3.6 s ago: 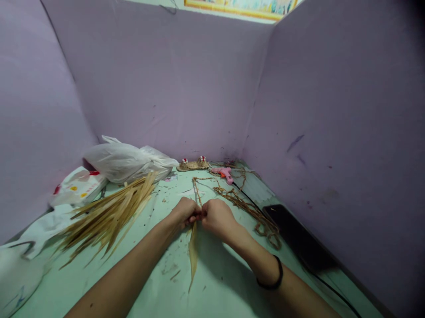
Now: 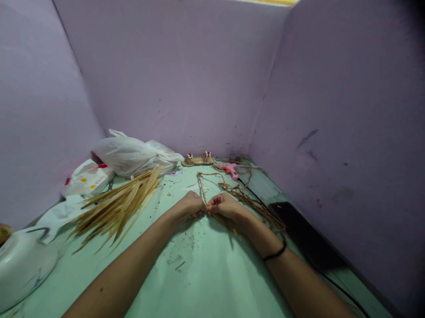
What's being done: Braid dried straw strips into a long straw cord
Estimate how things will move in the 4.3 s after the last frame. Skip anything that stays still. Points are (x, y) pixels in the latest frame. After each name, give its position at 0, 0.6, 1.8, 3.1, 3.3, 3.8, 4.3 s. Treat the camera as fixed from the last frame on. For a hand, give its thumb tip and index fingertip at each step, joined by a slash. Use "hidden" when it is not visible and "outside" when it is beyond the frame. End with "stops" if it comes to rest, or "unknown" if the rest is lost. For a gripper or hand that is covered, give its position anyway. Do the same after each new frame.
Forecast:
single dried straw strip: hidden hidden hidden hidden (187, 207) (183, 223) (185, 239)
left hand: (207, 211)/(203, 211) (203, 209)/(199, 207) (190, 209)/(189, 211) unknown

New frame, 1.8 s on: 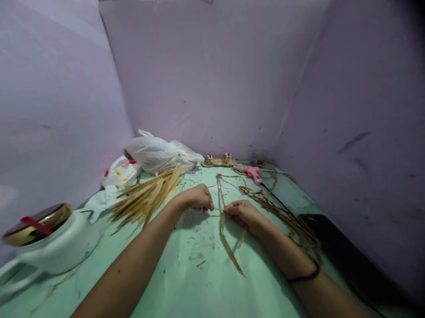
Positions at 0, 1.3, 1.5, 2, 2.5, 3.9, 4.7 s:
single dried straw strip: hidden hidden (206, 206) (203, 222) (205, 238) (245, 252) (228, 255)

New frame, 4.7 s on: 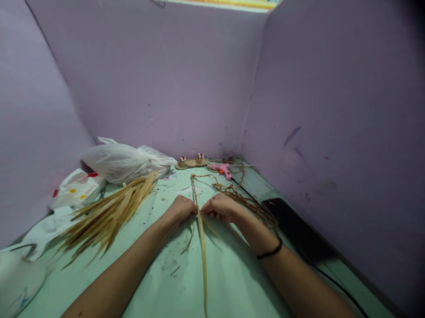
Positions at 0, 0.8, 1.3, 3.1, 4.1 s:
single dried straw strip: (204, 256) (202, 260) (204, 250) (188, 251) (183, 246)
right hand: (202, 212)/(206, 213) (199, 218)/(193, 217) (203, 206)/(204, 204) (198, 214)/(198, 213) (197, 216)/(197, 218)

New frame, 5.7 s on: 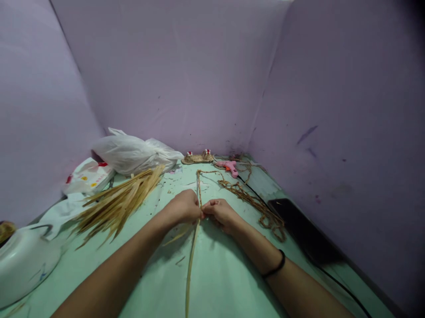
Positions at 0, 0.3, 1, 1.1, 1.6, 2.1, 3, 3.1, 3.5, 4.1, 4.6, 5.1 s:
single dried straw strip: (191, 257) (183, 276) (189, 253) (191, 253) (194, 254) (195, 254) (201, 269) (198, 270) (231, 250) hidden hidden (196, 240)
right hand: (204, 213)/(203, 214) (207, 212)/(205, 210) (209, 214)/(206, 215) (211, 213)/(206, 214) (211, 213)/(210, 215) (205, 219)/(206, 224) (208, 218)/(205, 216) (208, 217)/(206, 215) (203, 213)/(206, 213) (210, 217)/(209, 221) (201, 226)/(201, 229) (202, 216)/(205, 218)

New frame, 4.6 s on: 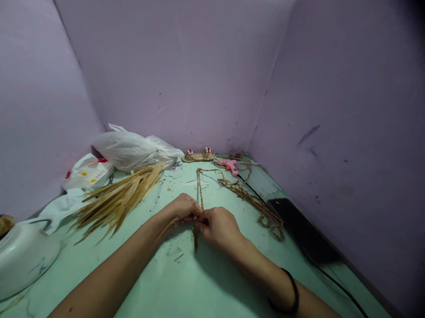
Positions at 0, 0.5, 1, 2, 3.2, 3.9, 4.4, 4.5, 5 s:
single dried straw strip: hidden (194, 238) (194, 242) hidden (182, 250) (194, 252) (189, 254) (188, 255) (183, 257)
left hand: (201, 214)/(200, 216) (201, 213)/(199, 215) (195, 214)/(194, 218) (201, 217)/(200, 220) (202, 216)/(197, 217) (197, 220)/(197, 224) (209, 235)/(209, 233) (205, 226)/(202, 227) (203, 221)/(201, 224)
right hand: (200, 224)/(200, 226) (202, 214)/(204, 216) (201, 211)/(203, 215) (205, 218)/(203, 217) (205, 212)/(210, 220) (204, 217)/(204, 219) (204, 218)/(202, 215) (203, 218)/(202, 216) (203, 219)/(203, 219)

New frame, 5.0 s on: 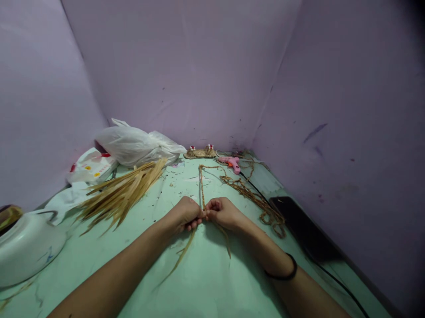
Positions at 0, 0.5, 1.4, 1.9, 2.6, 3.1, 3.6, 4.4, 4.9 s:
single dried straw strip: (185, 250) (197, 252) (189, 253) hidden hidden hidden hidden hidden hidden
left hand: (205, 216)/(203, 219) (205, 217)/(201, 217) (204, 216)/(203, 218) (206, 228)/(208, 227) (202, 217)/(202, 220) (202, 219)/(201, 221) (204, 217)/(202, 218) (204, 216)/(200, 217) (200, 218)/(202, 222)
right hand: (205, 214)/(205, 214) (210, 218)/(211, 222) (207, 214)/(209, 219) (207, 218)/(204, 217) (203, 217)/(203, 218) (209, 221)/(209, 225) (205, 209)/(209, 217) (208, 214)/(207, 213) (205, 214)/(207, 220)

